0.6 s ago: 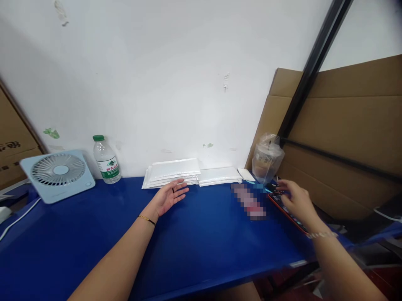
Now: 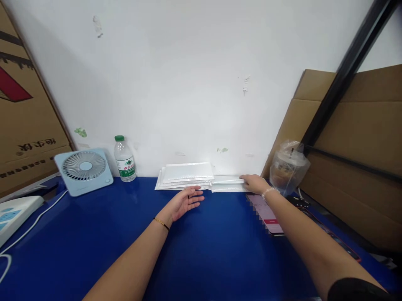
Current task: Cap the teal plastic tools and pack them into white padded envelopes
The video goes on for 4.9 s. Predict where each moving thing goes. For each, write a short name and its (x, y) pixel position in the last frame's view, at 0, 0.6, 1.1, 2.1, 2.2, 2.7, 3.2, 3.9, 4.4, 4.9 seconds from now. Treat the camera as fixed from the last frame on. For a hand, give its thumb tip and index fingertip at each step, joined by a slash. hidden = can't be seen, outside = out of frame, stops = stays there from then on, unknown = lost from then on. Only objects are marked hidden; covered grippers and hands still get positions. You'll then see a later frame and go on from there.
white padded envelope: (229, 180) (215, 184) (188, 177) (148, 178) (150, 176) (157, 177) hidden hidden (132, 204) (132, 204)
bunch of teal plastic tools: hidden hidden hidden (201, 209) (198, 212) (202, 212) (204, 214) (206, 212) (216, 217) (212, 228)
left hand: (195, 190)/(200, 188) (210, 198)/(212, 183) (197, 168)/(193, 163) (148, 166)/(146, 164) (151, 167)/(152, 163) (162, 170)/(160, 164) unknown
right hand: (246, 184)/(240, 178) (233, 186)/(227, 182) (215, 192)/(205, 194) (209, 198)/(214, 206) (204, 202)/(209, 203) (214, 194)/(212, 196) (201, 208)/(199, 204) (226, 212)/(222, 195) (236, 219)/(233, 216) (224, 205)/(224, 204)

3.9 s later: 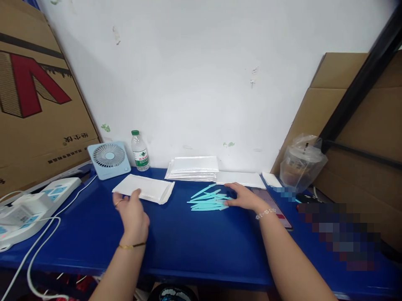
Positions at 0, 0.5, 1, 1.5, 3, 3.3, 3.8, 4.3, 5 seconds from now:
bunch of teal plastic tools: (208, 200) (220, 204) (210, 206) stops
right hand: (228, 202)/(225, 187) (237, 209)/(234, 206) (226, 195)/(226, 195) (225, 203)/(224, 201) (226, 201)/(227, 201) (226, 206)/(227, 203) (227, 201)/(228, 201) (223, 210)/(224, 209) (225, 218)/(226, 216)

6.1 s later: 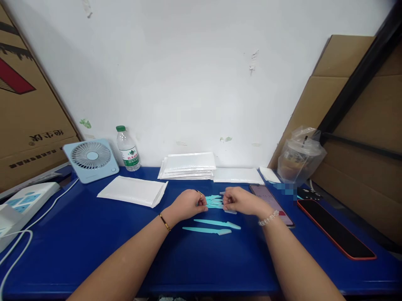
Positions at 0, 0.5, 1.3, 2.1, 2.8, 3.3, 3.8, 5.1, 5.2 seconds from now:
teal plastic tool: (207, 230) (207, 230) (210, 221) (200, 210) hidden hidden hidden hidden hidden
teal plastic tool: hidden hidden hidden (201, 183) (204, 186) (201, 191) (203, 190) hidden hidden
left hand: (208, 210)/(205, 209) (215, 216)/(213, 212) (208, 222)/(206, 221) (195, 183)/(196, 187) (200, 186)/(201, 190) (201, 194)/(200, 190) (201, 194)/(199, 196) (200, 191)/(200, 188) (200, 194)/(199, 189)
right hand: (225, 208)/(226, 207) (230, 222)/(229, 219) (222, 222)/(223, 220) (223, 179)/(222, 184) (217, 183)/(216, 187) (225, 192)/(226, 193) (226, 187)/(224, 185) (220, 189)/(218, 189) (221, 189)/(219, 188)

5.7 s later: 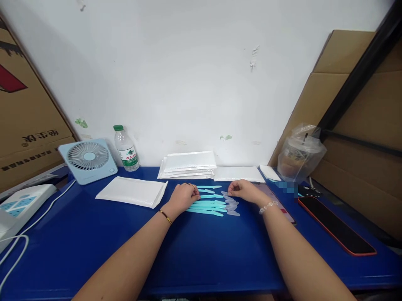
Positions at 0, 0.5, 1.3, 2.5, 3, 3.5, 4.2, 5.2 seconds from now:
left hand: (199, 196)/(197, 198) (199, 194)/(197, 195) (198, 195)/(196, 197) (206, 212)/(204, 211) (203, 195)/(202, 199) (202, 190)/(198, 197) (203, 201)/(202, 198) (200, 189)/(197, 192)
right hand: (228, 194)/(229, 195) (225, 192)/(227, 194) (225, 195)/(229, 195) (231, 200)/(231, 199) (228, 191)/(227, 192) (229, 186)/(227, 186) (224, 188)/(223, 187) (226, 178)/(226, 182)

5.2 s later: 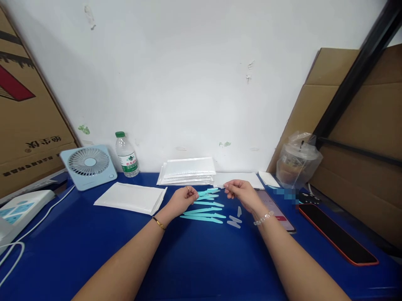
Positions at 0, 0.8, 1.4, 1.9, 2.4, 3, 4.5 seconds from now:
clear plastic cap: (236, 219) (236, 219) (236, 219) (236, 219) (236, 219) (230, 210) hidden
clear plastic cap: (239, 212) (236, 210) (225, 205) (220, 203) hidden hidden hidden
left hand: (200, 196)/(197, 198) (202, 212)/(200, 210) (202, 205)/(199, 207) (203, 204)/(200, 205) (202, 202)/(197, 190) (205, 214)/(203, 213) (209, 222)/(207, 216)
right hand: (225, 184)/(226, 188) (239, 213)/(238, 210) (224, 207)/(226, 206) (223, 205)/(224, 205) (231, 209)/(231, 207) (232, 212)/(233, 212) (234, 224)/(232, 220)

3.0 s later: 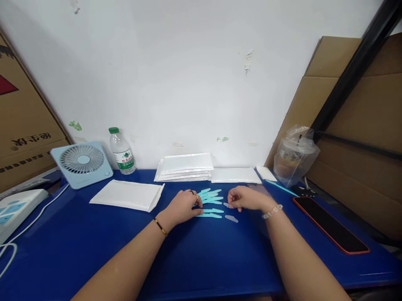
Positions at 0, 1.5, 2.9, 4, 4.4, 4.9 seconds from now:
bunch of teal plastic tools: (210, 201) (210, 201) (210, 201) (207, 205) (209, 195) (236, 178)
clear plastic cap: (231, 218) (232, 219) (215, 181) hidden hidden hidden
left hand: (203, 210)/(201, 208) (207, 217)/(205, 212) (203, 192)/(200, 192) (202, 208)/(201, 204) (218, 210)/(212, 209) (177, 217)/(183, 178)
right hand: (230, 207)/(231, 207) (231, 219)/(230, 215) (221, 178)/(219, 179) (215, 210)/(209, 203) (216, 209)/(209, 179) (227, 175)/(223, 173)

